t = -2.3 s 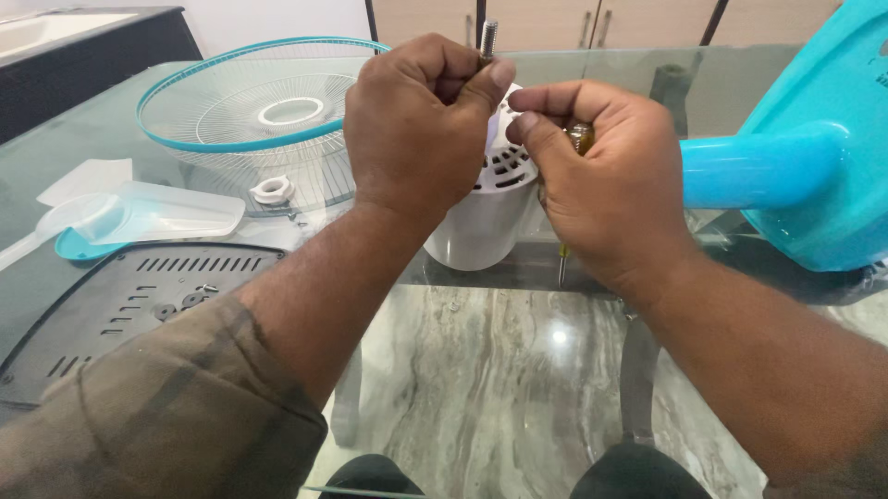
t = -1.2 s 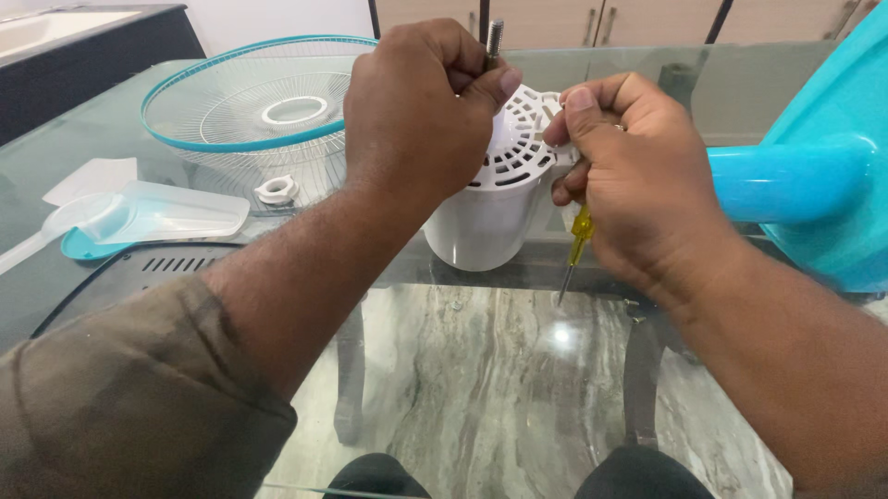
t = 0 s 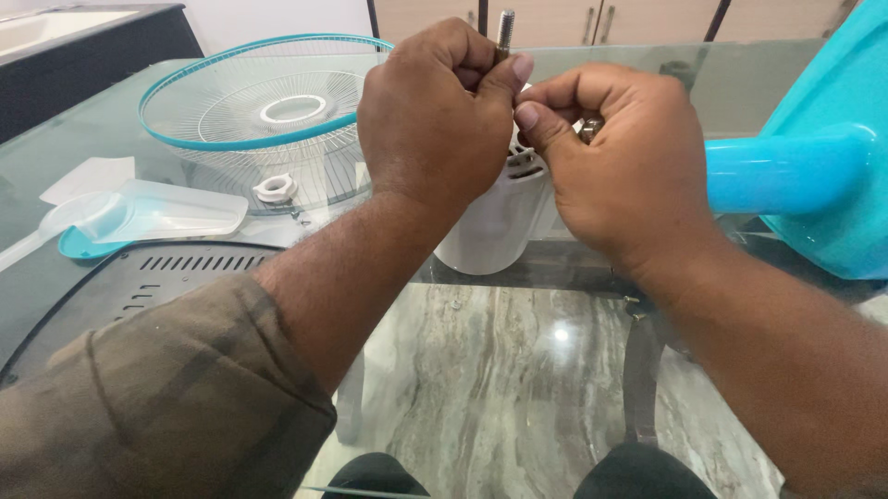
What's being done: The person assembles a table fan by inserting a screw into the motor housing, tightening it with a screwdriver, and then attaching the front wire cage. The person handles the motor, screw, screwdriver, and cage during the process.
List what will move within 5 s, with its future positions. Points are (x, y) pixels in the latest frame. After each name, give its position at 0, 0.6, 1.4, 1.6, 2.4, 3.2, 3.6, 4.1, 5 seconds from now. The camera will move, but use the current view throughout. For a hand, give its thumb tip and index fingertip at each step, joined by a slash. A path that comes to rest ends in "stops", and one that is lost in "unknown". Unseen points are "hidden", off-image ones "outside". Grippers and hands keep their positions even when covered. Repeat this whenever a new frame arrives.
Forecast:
turquoise table fan body with white motor: (728, 176) (740, 172) (732, 174) (736, 171) (733, 169) (737, 163) (743, 160) (747, 163) (788, 149)
yellow screwdriver: (591, 132) (614, 236) (568, 132) (567, 126) (558, 138) (562, 128) (567, 125) (588, 157) (628, 215)
left hand: (523, 58)/(496, 81) (523, 55)/(496, 77) (519, 51)/(498, 75) (518, 49)/(496, 77) (512, 50)/(492, 74) (512, 47)/(492, 71) (514, 51)/(490, 75) (514, 54)/(490, 78) (505, 56)/(486, 75)
right hand: (518, 107)/(519, 105) (517, 126)/(514, 115) (503, 142)/(504, 128) (497, 142)/(504, 121) (491, 146)/(499, 129) (501, 132)/(502, 132) (501, 138)/(499, 133) (504, 152)/(511, 150) (499, 148)/(486, 145)

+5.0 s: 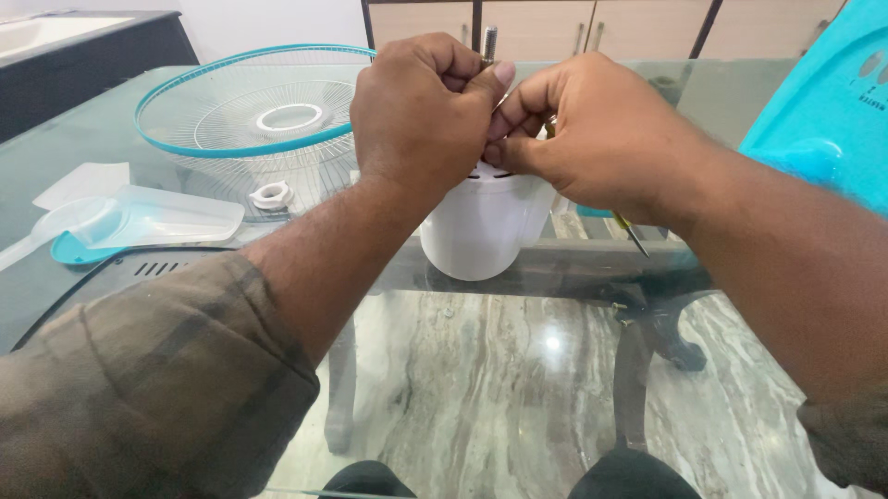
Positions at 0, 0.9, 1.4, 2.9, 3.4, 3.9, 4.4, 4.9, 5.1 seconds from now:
turquoise table fan body with white motor: (770, 157) (761, 160) (697, 192) (692, 177) (691, 178) (689, 175) (677, 181) stops
yellow screwdriver: (620, 219) (551, 128) (616, 129) (515, 22) (508, 18) (502, 21) (502, 35) (506, 43) (506, 35)
left hand: (503, 68)/(484, 86) (503, 64)/(481, 86) (504, 65)/(483, 83) (491, 71)/(479, 85) (482, 77)/(474, 87) (482, 73)/(474, 82) (474, 77)/(468, 83) (483, 75)/(470, 87) (482, 72)/(471, 82)
right hand: (497, 155)/(485, 153) (516, 155)/(492, 151) (611, 80)/(602, 38) outside outside outside outside outside outside

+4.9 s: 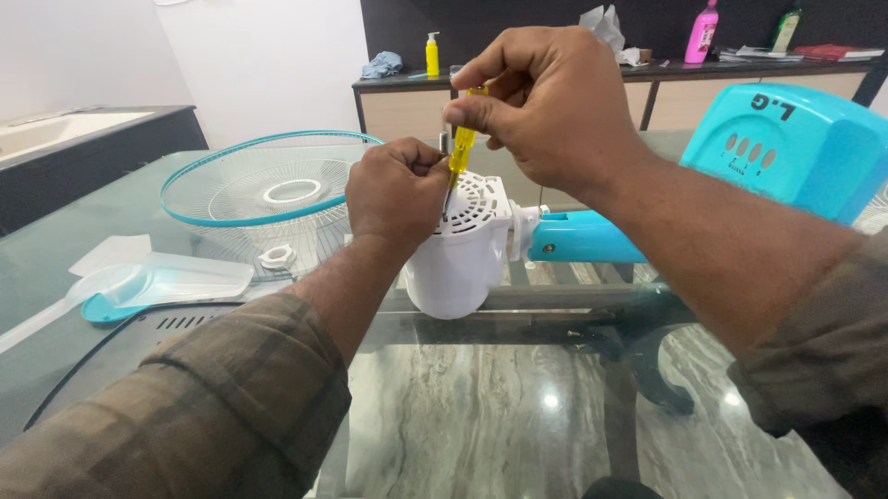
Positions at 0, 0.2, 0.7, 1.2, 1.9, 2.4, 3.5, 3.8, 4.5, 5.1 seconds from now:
turquoise table fan body with white motor: (599, 238) (601, 238) (597, 237) (599, 237) (598, 239) (651, 225) (573, 245) (592, 242) (590, 244) (598, 240)
right hand: (456, 110)/(465, 92) (447, 97)/(451, 78) (468, 108)/(476, 81) (462, 101)/(471, 95) (468, 111)/(477, 81) (482, 142)/(481, 103) (434, 122)/(454, 87) (437, 111)/(441, 78) (469, 121)/(501, 59) (438, 109)/(450, 79)

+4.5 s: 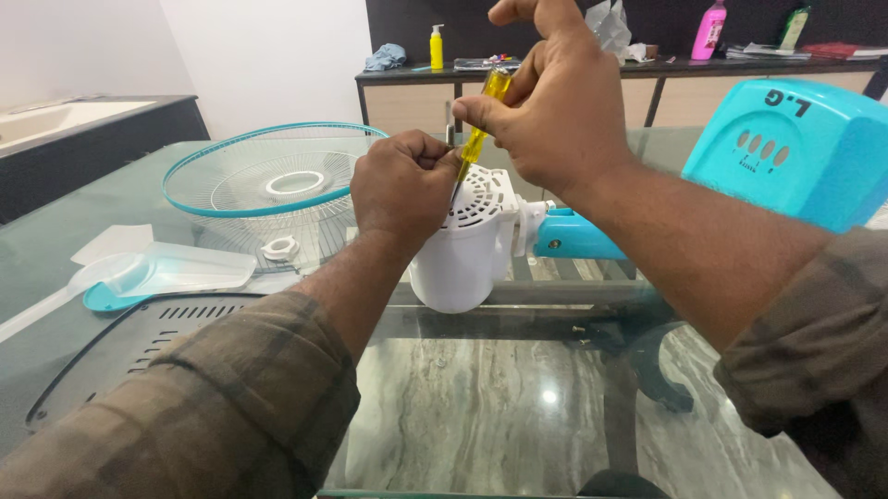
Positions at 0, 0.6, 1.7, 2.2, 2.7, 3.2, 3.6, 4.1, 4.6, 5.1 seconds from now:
turquoise table fan body with white motor: (594, 238) (603, 235) (609, 234) (610, 231) (599, 235) (598, 235) (597, 235) (584, 240) stops
right hand: (475, 111)/(508, 48) (444, 98)/(457, 67) (453, 91)/(484, 74) (456, 95)/(465, 78) (464, 101)/(483, 50) (489, 98)/(475, 67) (458, 96)/(487, 72) (465, 119)/(489, 59) (473, 94)/(479, 64) (453, 98)/(493, 75)

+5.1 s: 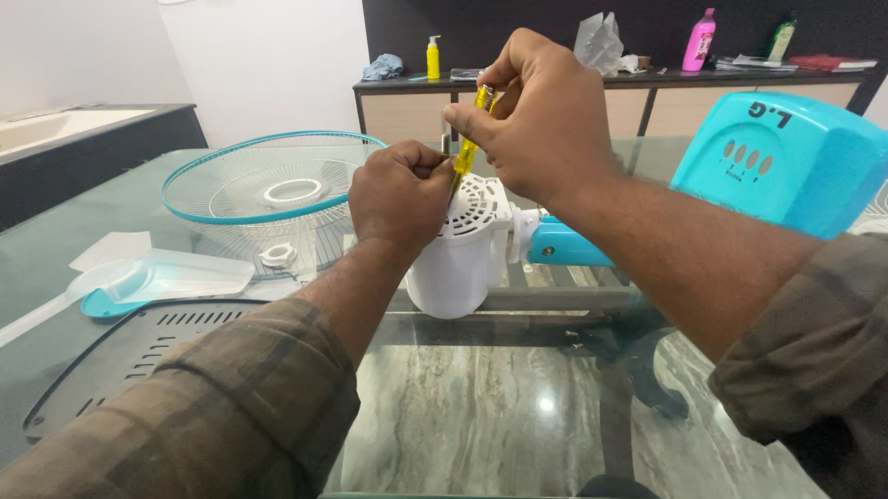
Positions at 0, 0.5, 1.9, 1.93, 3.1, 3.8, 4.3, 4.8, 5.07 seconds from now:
turquoise table fan body with white motor: (576, 248) (647, 228) (564, 253) (561, 252) (624, 230) (622, 211) (627, 208) (633, 206) (636, 204)
yellow screwdriver: (466, 152) (493, 155) (479, 155) (480, 155) (653, 286) (649, 273) (651, 293) (635, 319) (633, 316)
left hand: (454, 165)/(444, 172) (459, 160)/(445, 173) (460, 163)/(448, 173) (460, 163)/(447, 174) (457, 192)/(399, 189) (469, 228)/(419, 195) (478, 254)/(421, 208) (477, 277)/(421, 221) (464, 296)/(395, 232)
right hand: (452, 111)/(490, 90) (497, 142)/(519, 90) (453, 113)/(504, 83) (462, 118)/(511, 92) (663, 210)/(655, 233) (655, 210)/(629, 221) (655, 221)/(631, 245) (609, 259)/(611, 266) (612, 261)/(611, 259)

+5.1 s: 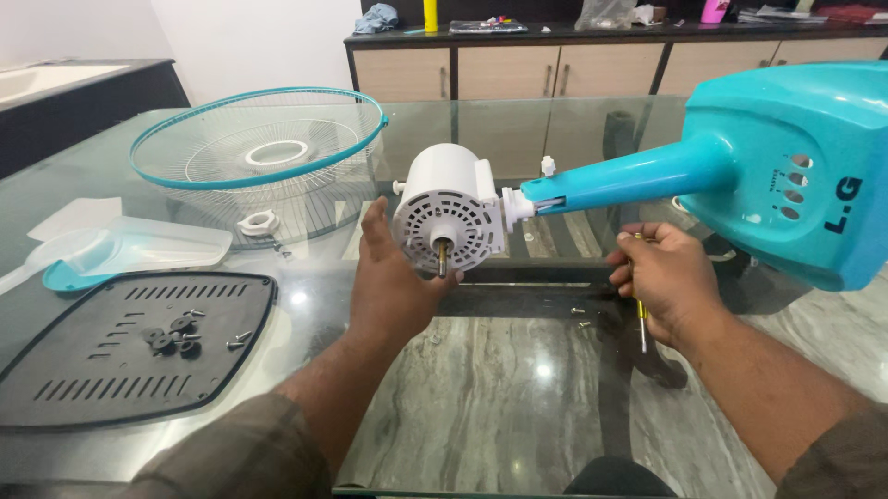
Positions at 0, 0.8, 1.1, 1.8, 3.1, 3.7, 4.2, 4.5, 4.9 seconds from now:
yellow screwdriver: (640, 298) (626, 297) (627, 298) (614, 232) (466, 323) (465, 327) (464, 329) (466, 329) (516, 312)
small metal screw: (579, 310) hidden hidden hidden (417, 277) (421, 290) (418, 287) (419, 288) hidden
left hand: (456, 276)/(379, 203) (560, 305)/(568, 306) (570, 320)/(558, 320) (416, 282)/(420, 284) (407, 279)/(420, 273) (414, 285)/(411, 255) (410, 281)/(419, 270) (411, 283)/(419, 272) (450, 309)/(420, 264)
right hand: (620, 237)/(619, 235) (615, 239)/(610, 235) (618, 237)/(611, 235) (653, 216)/(640, 223) (470, 340)/(456, 323) (466, 341)/(454, 328) (463, 342)/(453, 327) (473, 343)/(461, 330) (470, 327)/(468, 305)

